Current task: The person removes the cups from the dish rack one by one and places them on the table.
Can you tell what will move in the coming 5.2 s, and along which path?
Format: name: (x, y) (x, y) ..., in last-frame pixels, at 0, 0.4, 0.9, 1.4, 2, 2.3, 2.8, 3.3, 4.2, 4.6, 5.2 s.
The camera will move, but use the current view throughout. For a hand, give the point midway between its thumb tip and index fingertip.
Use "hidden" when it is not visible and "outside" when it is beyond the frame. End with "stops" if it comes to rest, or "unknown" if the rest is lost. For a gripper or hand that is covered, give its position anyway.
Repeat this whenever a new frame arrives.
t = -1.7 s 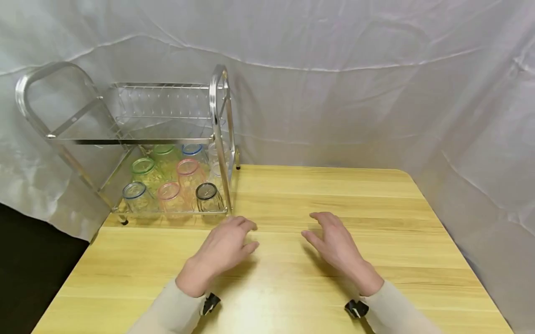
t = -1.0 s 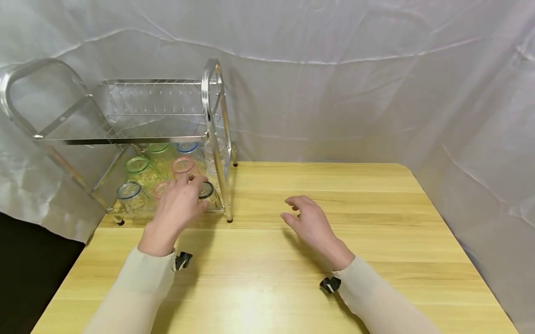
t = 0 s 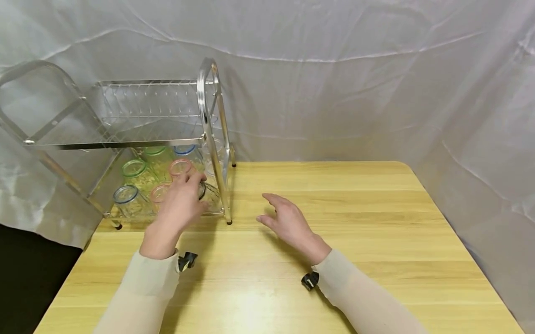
smoky gray glass: (208, 195) (200, 209) (242, 215) (269, 205) (280, 201) (282, 200) (290, 193) (299, 190) (294, 176) (287, 174) (285, 172)
left hand: (207, 191) (201, 208) (242, 212) (265, 204) (276, 201) (279, 199) (254, 217) (219, 207) (226, 210) stops
right hand: (262, 206) (265, 202) (269, 206) (284, 201) (289, 199) (290, 198) (300, 192) (303, 188) (294, 170) (285, 168) (282, 164)

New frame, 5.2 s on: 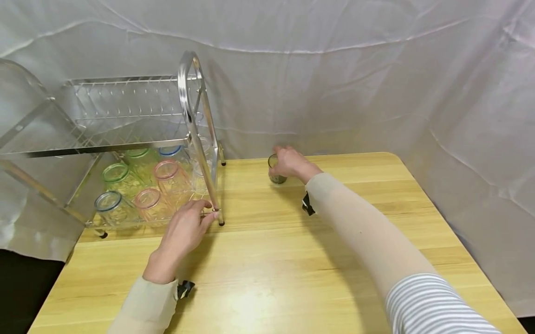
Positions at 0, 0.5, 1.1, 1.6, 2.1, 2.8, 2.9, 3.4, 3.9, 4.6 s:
short clear glass: (199, 180) (199, 180) (199, 180) hidden hidden hidden hidden (198, 177) (188, 195) (212, 220)
left hand: (216, 211) (216, 210) (215, 209) (199, 185) (208, 166) (206, 173) (204, 176) (197, 181) (185, 190) (217, 220)

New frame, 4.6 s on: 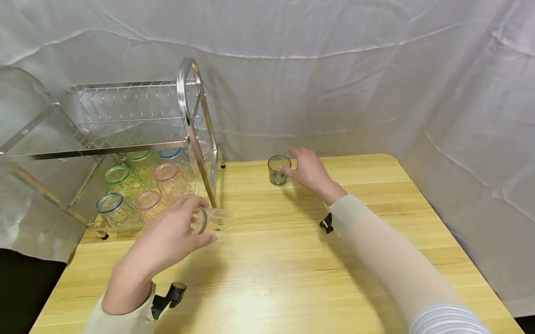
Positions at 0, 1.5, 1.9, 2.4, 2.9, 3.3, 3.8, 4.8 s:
short clear glass: (211, 220) (276, 205) (278, 205) (285, 200) (302, 190) (311, 183) (318, 178) (310, 172)
left hand: (216, 221) (273, 204) (275, 203) (264, 212) (222, 226) (214, 212) stops
right hand: (286, 158) (285, 202) (286, 202) (293, 197) (309, 186) (317, 178) (321, 170) (308, 165)

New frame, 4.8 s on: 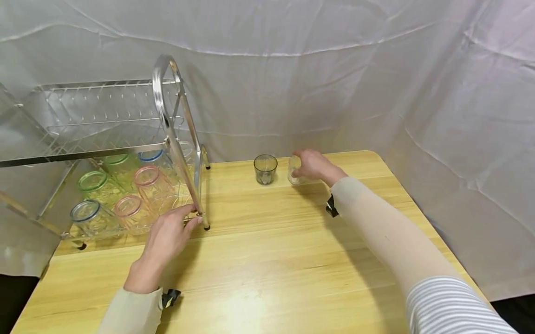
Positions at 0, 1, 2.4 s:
left hand: (202, 214) (202, 213) (172, 156)

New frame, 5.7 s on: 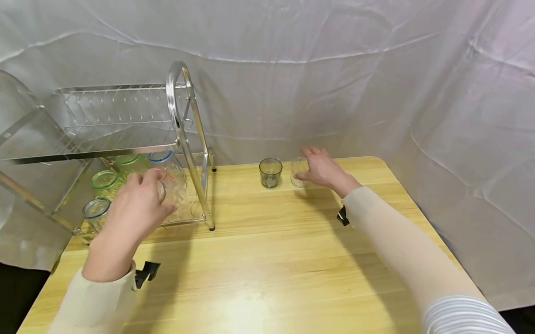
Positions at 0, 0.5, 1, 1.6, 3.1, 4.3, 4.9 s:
tall clear glass: (172, 193) (190, 227) (231, 220) (255, 213) (278, 211) (336, 182) (330, 172)
left hand: (172, 190) (187, 224) (228, 217) (251, 213) (258, 217) (199, 218) (199, 220)
right hand: (299, 162) (299, 168) (291, 189) (282, 207) (289, 206) (338, 173) (331, 163)

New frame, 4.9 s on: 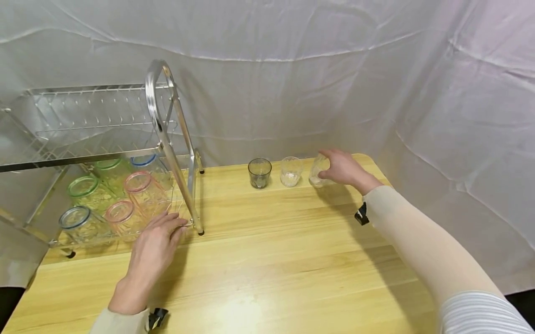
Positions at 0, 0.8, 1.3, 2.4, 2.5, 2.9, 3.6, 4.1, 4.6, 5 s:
short pink glass: (126, 220) (126, 220) (126, 220) hidden hidden (131, 217) (132, 217) (128, 212) (127, 213) (139, 226)
left hand: (187, 225) (187, 225) (187, 226) (162, 203) (152, 202) (142, 208) (133, 209) (132, 208) (129, 210) (140, 221)

